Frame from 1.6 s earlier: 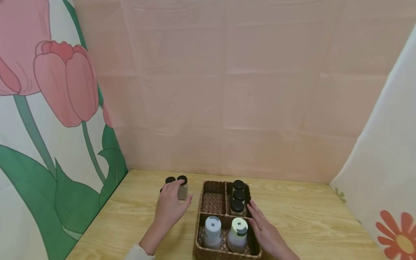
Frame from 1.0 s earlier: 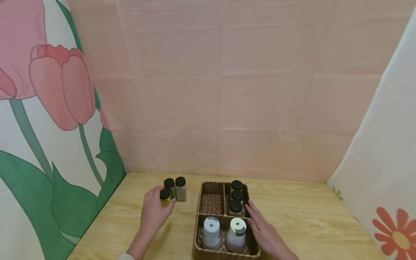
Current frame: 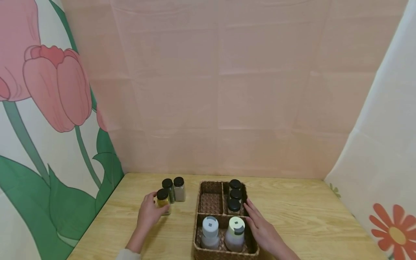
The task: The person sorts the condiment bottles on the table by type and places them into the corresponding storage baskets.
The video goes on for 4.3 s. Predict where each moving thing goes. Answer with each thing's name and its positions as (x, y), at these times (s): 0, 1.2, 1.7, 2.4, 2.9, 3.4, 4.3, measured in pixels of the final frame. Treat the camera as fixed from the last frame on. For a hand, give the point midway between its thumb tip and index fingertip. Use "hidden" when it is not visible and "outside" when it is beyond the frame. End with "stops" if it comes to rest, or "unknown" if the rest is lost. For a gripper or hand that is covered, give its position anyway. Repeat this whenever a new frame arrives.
yellow spice jar with black lid: (164, 201) (166, 201) (170, 195) (183, 189) (191, 188) (200, 187) (208, 187)
left hand: (174, 199) (177, 197) (183, 192) (195, 187) (204, 184) (213, 184) (221, 183)

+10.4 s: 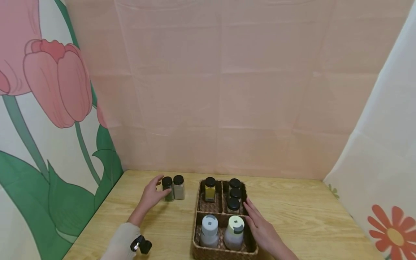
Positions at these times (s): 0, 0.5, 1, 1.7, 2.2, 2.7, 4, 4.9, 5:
green herb jar with black lid: (168, 188) (168, 188) (168, 189) (168, 182) (171, 180) (177, 178) (197, 180) (207, 186) (208, 186)
left hand: (178, 182) (179, 184) (180, 185) (181, 178) (184, 176) (191, 174) (211, 176) (220, 182) (220, 182)

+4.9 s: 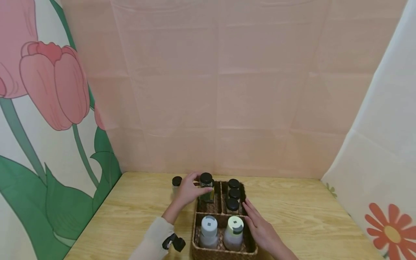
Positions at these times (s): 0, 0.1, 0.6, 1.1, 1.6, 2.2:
green herb jar with black lid: (206, 187) (207, 187) (208, 189) (208, 194) stops
left hand: (219, 182) (220, 182) (221, 184) (221, 187) (221, 191) (222, 192)

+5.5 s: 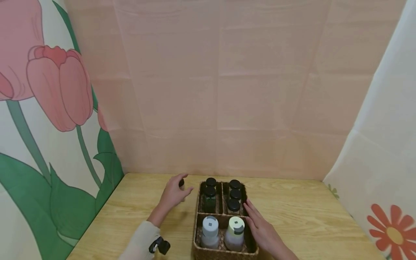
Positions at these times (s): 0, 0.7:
left hand: (202, 180) (192, 180)

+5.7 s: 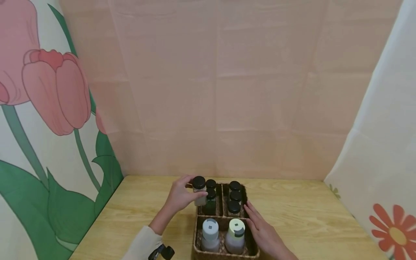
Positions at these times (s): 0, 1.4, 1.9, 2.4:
beige spice jar with black lid: (200, 191) (210, 204) (209, 206) (209, 207)
left hand: (214, 186) (225, 200) (224, 205) (224, 207)

